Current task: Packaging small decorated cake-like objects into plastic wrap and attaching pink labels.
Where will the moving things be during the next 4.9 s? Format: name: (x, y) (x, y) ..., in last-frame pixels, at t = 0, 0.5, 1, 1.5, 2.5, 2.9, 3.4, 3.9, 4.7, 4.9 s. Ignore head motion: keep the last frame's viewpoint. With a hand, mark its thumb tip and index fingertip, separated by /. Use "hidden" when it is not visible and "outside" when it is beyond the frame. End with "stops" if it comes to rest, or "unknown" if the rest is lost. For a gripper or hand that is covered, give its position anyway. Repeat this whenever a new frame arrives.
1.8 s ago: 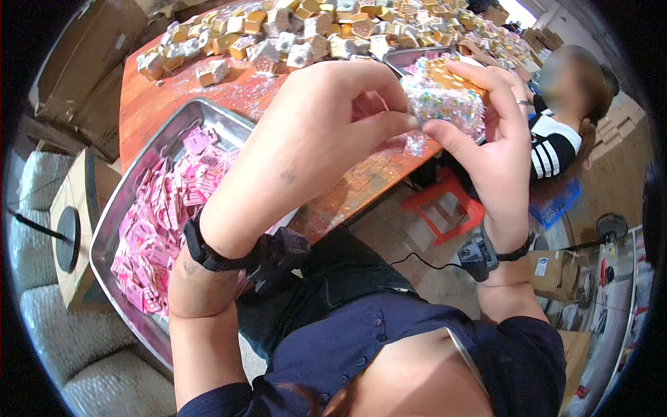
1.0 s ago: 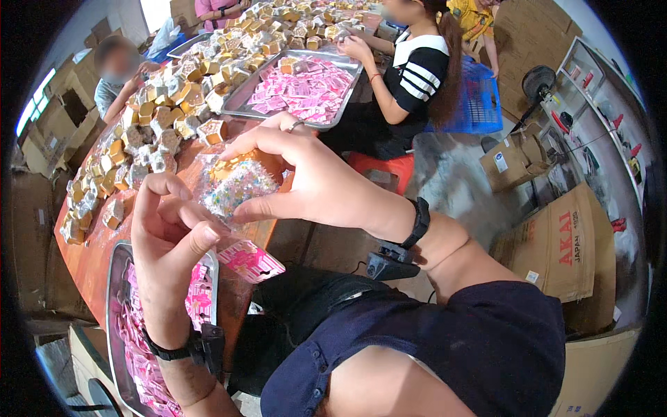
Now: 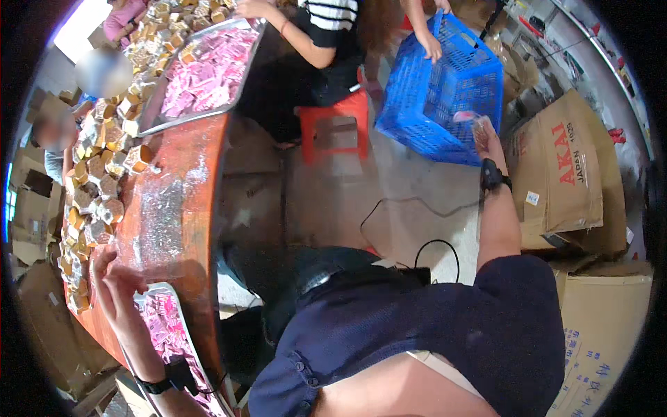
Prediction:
glittery gingerbread house ornament: (480, 133) (419, 177) hidden hidden hidden hidden hidden hidden hidden hidden
blue plastic crate: (443, 92) (443, 92) (431, 152) (387, 173) (297, 189) (204, 260) stops
bunch of pink tags: hidden hidden hidden hidden hidden hidden hidden (155, 347) (132, 343) (127, 331)
left hand: (104, 273)/(110, 252) (94, 304)/(113, 289) (101, 349)/(121, 344) (119, 392)/(137, 389) outside (231, 380)/(207, 361) (229, 383)/(204, 365) (168, 359)/(140, 355) (129, 358)/(113, 348) (122, 351)/(111, 340)
right hand: (481, 122)/(473, 121) (409, 213)/(420, 194) (390, 214)/(395, 216) (365, 216)/(373, 216) (283, 219)/(278, 215) (300, 196)/(299, 197) (263, 229)/(259, 230) (150, 325)/(125, 302) (141, 315)/(131, 291) (126, 314)/(129, 294)

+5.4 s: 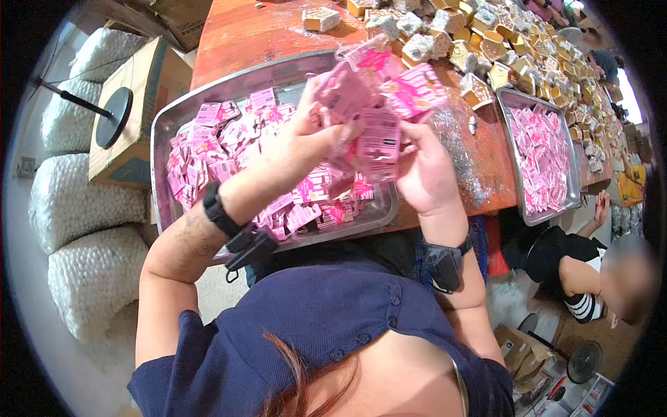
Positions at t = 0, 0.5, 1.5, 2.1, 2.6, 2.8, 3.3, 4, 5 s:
metal tray of pink tags: (269, 156) (269, 156) (258, 138) (257, 121) (274, 82) stops
bunch of pink tags: (377, 104) (416, 135) (410, 154) (410, 154) (410, 154) (410, 154) (369, 181) (364, 179) (359, 184)
pink hang tag: hidden hidden (377, 78) (390, 76) (422, 121) hidden hidden hidden hidden
pink hang tag: hidden hidden hidden hidden hidden hidden hidden (394, 169) (394, 153)
left hand: (354, 125)/(340, 76) (419, 138)/(402, 103) (220, 228)/(233, 210) (202, 161)/(173, 144) (199, 68)/(198, 58) (218, 79)/(222, 57) (371, 219)/(411, 186) (362, 200)/(382, 168) (384, 137)/(398, 124)
right hand: (410, 123)/(386, 109) (437, 131)/(434, 116) (404, 84)/(410, 69) (388, 89)/(388, 72) (421, 132)/(428, 113) (464, 151)/(483, 137) (444, 199)/(445, 179) (413, 199)/(419, 188) (459, 179)/(461, 175)

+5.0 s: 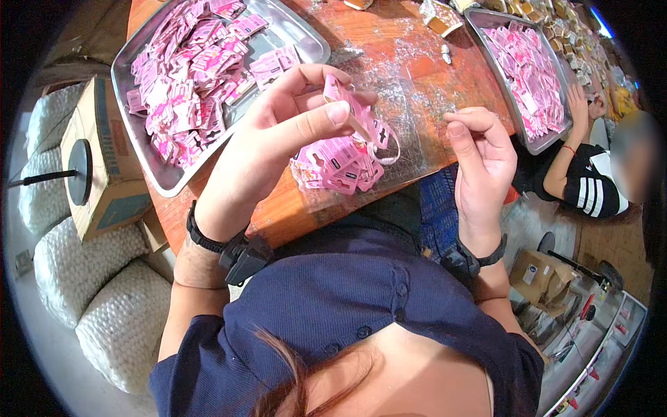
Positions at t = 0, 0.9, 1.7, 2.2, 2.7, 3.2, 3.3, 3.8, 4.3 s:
pink hang tag: (357, 115) (376, 106) (350, 124) (350, 132) (279, 93) (231, 105) (240, 119) (239, 140) (239, 142)
glittery gingerbread house ornament: outside outside outside outside outside (363, 26) (370, 43) (377, 48) (376, 46)
left hand: (337, 101)/(354, 77) (349, 111)/(348, 53) (337, 110)/(342, 105) (320, 89)/(336, 93) (274, 61)/(283, 61) (253, 73)/(247, 62) (260, 83)/(249, 72) (272, 105)/(249, 89) (269, 109)/(247, 93)
right hand: (449, 124)/(450, 119) (410, 116)/(419, 107) (339, 142)/(346, 84) (339, 98)/(341, 91) outside (353, 67)/outside (355, 93)/(341, 15) (348, 75)/(311, 61) (344, 71)/(304, 72)

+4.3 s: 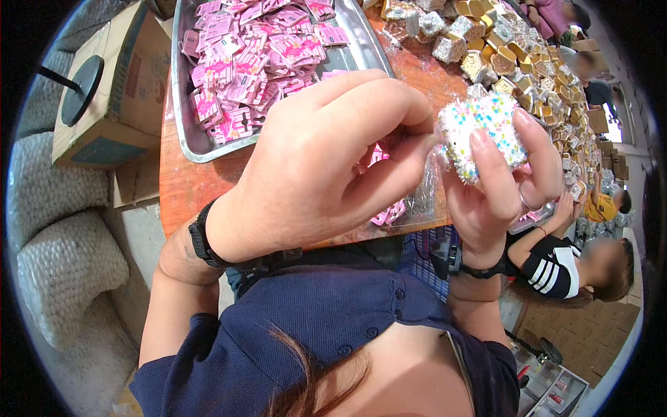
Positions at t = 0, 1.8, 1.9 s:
pink hang tag: (375, 156) (471, 230) (464, 231)
glittery gingerbread house ornament: (480, 138) (459, 250) (446, 251)
left hand: (413, 146)/(416, 129) (373, 173)/(375, 163) (372, 172)/(373, 163)
right hand: (444, 138)/(462, 143) (477, 262)/(487, 222) (472, 254)/(482, 215)

